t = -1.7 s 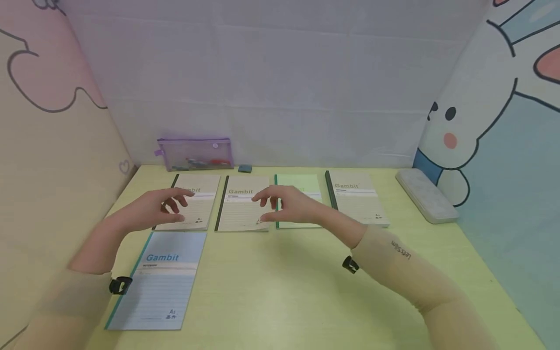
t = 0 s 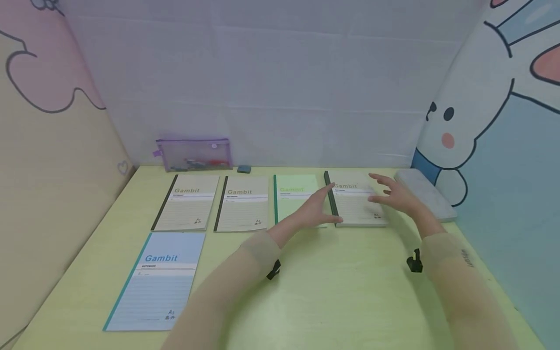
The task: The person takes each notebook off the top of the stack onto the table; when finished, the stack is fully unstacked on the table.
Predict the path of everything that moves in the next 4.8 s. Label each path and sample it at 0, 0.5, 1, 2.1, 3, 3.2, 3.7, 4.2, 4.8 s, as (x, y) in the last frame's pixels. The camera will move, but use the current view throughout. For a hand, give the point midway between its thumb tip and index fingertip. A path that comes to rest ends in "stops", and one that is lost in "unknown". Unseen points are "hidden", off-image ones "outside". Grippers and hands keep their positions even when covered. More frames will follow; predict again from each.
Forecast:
beige Gambit notebook: (355, 197) (355, 197) (355, 198) (355, 196) (355, 191) (352, 189) (344, 185) (328, 181) (293, 196)
left hand: (337, 200) (339, 202) (336, 205) (337, 204) (333, 196) (331, 193) (323, 184) (302, 175) (262, 185)

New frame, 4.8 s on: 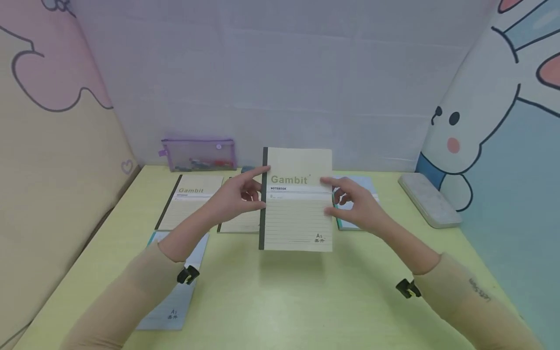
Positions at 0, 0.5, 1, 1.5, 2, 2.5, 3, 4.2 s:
beige Gambit notebook: (297, 198) (266, 230) (245, 259) (237, 275) (238, 281) stops
left hand: (267, 186) (238, 214) (222, 238) (218, 255) (220, 264) (223, 248) (245, 216) (328, 195)
right hand: (322, 196) (290, 224) (264, 254) (256, 268) (258, 272) (266, 261) (306, 221) (378, 189)

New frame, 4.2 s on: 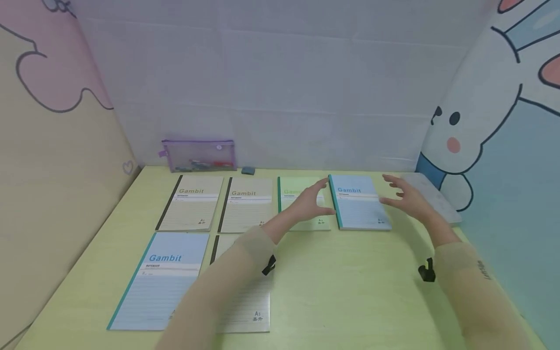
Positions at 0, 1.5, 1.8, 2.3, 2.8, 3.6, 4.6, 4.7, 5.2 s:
blue Gambit notebook: (360, 201) (360, 200) (361, 198) (361, 194) (356, 192) (337, 213) (315, 276) stops
left hand: (330, 194) (340, 204) (337, 198) (335, 193) (328, 187) (306, 203) (288, 261) stops
right hand: (380, 187) (374, 202) (380, 197) (380, 192) (373, 186) (356, 203) (332, 263) stops

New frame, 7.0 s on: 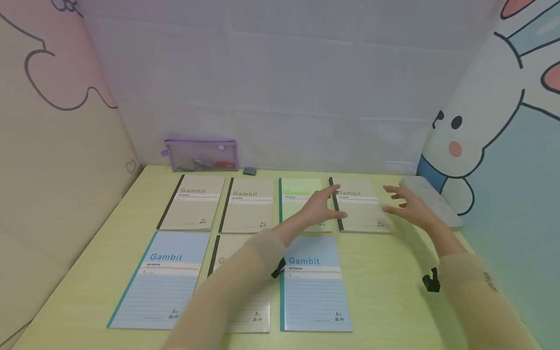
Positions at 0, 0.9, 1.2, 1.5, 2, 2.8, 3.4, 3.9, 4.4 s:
beige Gambit notebook: (360, 204) (360, 204) (359, 204) (361, 203) (363, 206) (373, 211) (383, 242) (384, 272) (383, 281)
left hand: (342, 200) (344, 209) (344, 209) (343, 206) (340, 202) (345, 208) (353, 235) (352, 255) (351, 263)
right hand: (382, 197) (373, 207) (373, 207) (374, 206) (379, 203) (390, 207) (397, 230) (395, 251) (390, 262)

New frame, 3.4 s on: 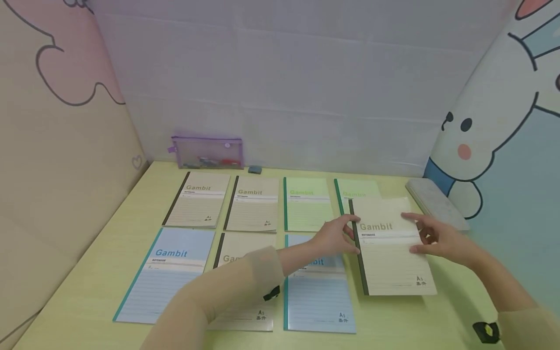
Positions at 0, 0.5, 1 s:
beige Gambit notebook: (390, 244) (390, 275) (388, 283)
left hand: (359, 236) (358, 256) (356, 265)
right hand: (404, 233) (401, 254) (396, 264)

